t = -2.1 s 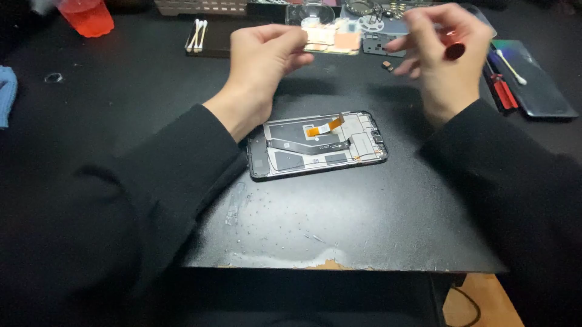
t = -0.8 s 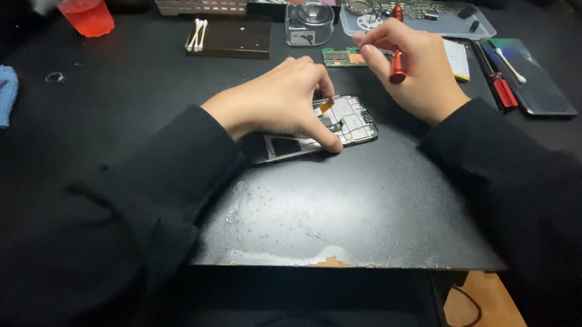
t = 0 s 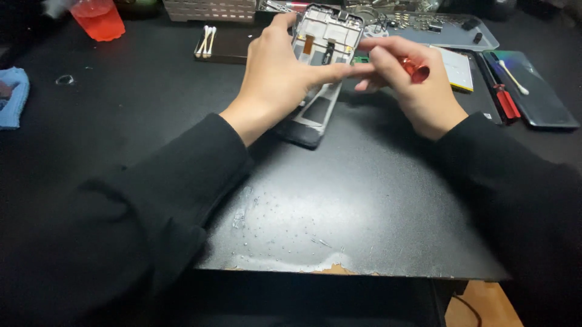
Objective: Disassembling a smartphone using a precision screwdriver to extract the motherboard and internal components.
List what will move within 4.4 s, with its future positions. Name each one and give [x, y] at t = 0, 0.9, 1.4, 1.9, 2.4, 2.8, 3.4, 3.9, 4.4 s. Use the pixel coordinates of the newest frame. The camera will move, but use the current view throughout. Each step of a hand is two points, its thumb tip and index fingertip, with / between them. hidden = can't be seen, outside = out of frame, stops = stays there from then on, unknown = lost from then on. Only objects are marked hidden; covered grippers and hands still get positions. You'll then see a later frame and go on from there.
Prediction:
opened smartphone frame: [320, 74] [315, 62] [316, 63] [321, 65] [330, 64] stops
red precision screwdriver: [411, 67] [401, 63] [373, 86] [383, 68] [394, 65] [380, 82] [388, 49] [377, 55] [378, 55]
left hand: [356, 69]/[309, 13] [272, 22]/[281, 15] [279, 23]/[285, 18] [286, 26]/[291, 18] [296, 29]/[301, 18] [292, 26]/[295, 17] [292, 34]/[293, 24] stops
right hand: [373, 52]/[357, 48] [357, 71]/[362, 72] [338, 116]/[336, 100] [344, 79]/[344, 71] [352, 73]/[354, 72] [344, 103]/[346, 102] [375, 48]/[365, 49] [361, 55]/[394, 43] [361, 55]/[393, 42]

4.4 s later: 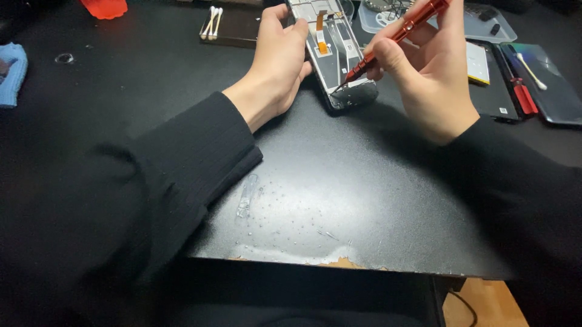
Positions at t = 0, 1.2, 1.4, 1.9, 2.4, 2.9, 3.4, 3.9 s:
opened smartphone frame: [335, 51] [309, 76] [309, 79] [314, 82] stops
red precision screwdriver: [393, 41] [400, 33] [403, 31] [401, 33] [400, 34] [405, 30] stops
left hand: [301, 21]/[299, 9] [328, 99]/[268, 47] [324, 106]/[278, 47] [330, 108]/[316, 61] stops
right hand: [374, 40]/[410, 26] [385, 49]/outside [376, 48]/outside [376, 51]/[424, 0] [385, 40]/[420, 15] [390, 41]/outside [394, 36]/outside [389, 45]/outside

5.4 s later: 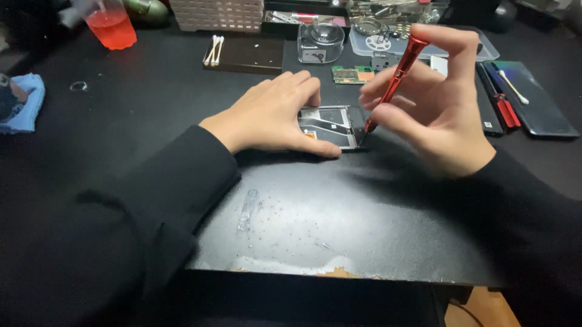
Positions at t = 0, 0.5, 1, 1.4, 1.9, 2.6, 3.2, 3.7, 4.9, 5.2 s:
red precision screwdriver: [395, 84] [391, 83] [388, 79] [415, 59] [403, 69] [396, 68] [398, 70] [398, 70] [395, 71] [390, 73]
right hand: [376, 110]/[412, 41] [366, 103]/[413, 43] [373, 96]/[402, 34] [401, 59]/[442, 26] [389, 70]/[424, 38] [387, 79]/[416, 40] [378, 77]/[424, 28] [372, 79]/[424, 26] [365, 86]/[431, 14] [380, 75]/[423, 13]

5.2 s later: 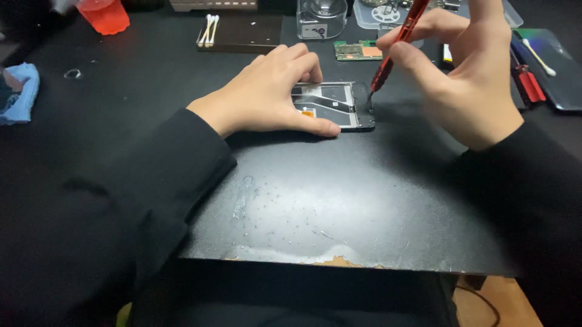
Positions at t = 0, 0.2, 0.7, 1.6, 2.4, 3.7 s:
red precision screwdriver: [400, 40] [401, 42] [404, 39] [395, 39] [402, 36] [368, 101]
right hand: [389, 43]/outside [369, 58]/outside [375, 47]/outside [393, 42]/outside [381, 51]/outside [369, 103]/[371, 98]

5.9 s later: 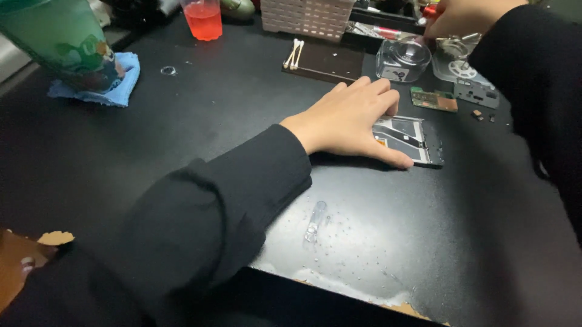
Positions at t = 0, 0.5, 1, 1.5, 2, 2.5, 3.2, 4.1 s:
opened smartphone frame: [393, 138] [390, 134] [389, 132] [387, 131] [388, 132] [392, 131] [384, 152] [384, 152]
left hand: [409, 169]/[386, 123] [406, 165]/[382, 119] [404, 163]/[379, 117] [402, 161]/[376, 119] [403, 161]/[379, 118] [415, 145]/[385, 116] [410, 23]/[412, 36] [435, 28]/[419, 27]

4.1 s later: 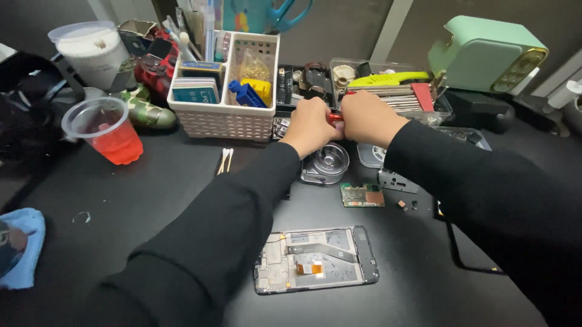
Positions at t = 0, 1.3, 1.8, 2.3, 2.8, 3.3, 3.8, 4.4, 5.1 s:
red precision screwdriver: [336, 117] [352, 107] [336, 127] [368, 107] [354, 99] [353, 103] [361, 89] [388, 84] [370, 132]
small pink plastic case: hidden [332, 119] [327, 114] [328, 110] [327, 109] [328, 109] [329, 111] [332, 124] [337, 142]
left hand: [344, 134]/[331, 130] [346, 122]/[332, 117] [339, 105]/[324, 106] [339, 99]/[326, 105] [336, 97]/[331, 118] [335, 97]/[334, 114] [337, 100]/[333, 112] [353, 143]/[340, 145] [332, 158]/[326, 130]
right hand: [345, 129]/[349, 125] [351, 136]/[355, 129] [335, 140]/[337, 131] [354, 106]/[359, 121] [344, 94]/[353, 107] [343, 97]/[356, 112] [352, 80]/[358, 98] [382, 67]/[380, 89] [365, 121]/[356, 126]

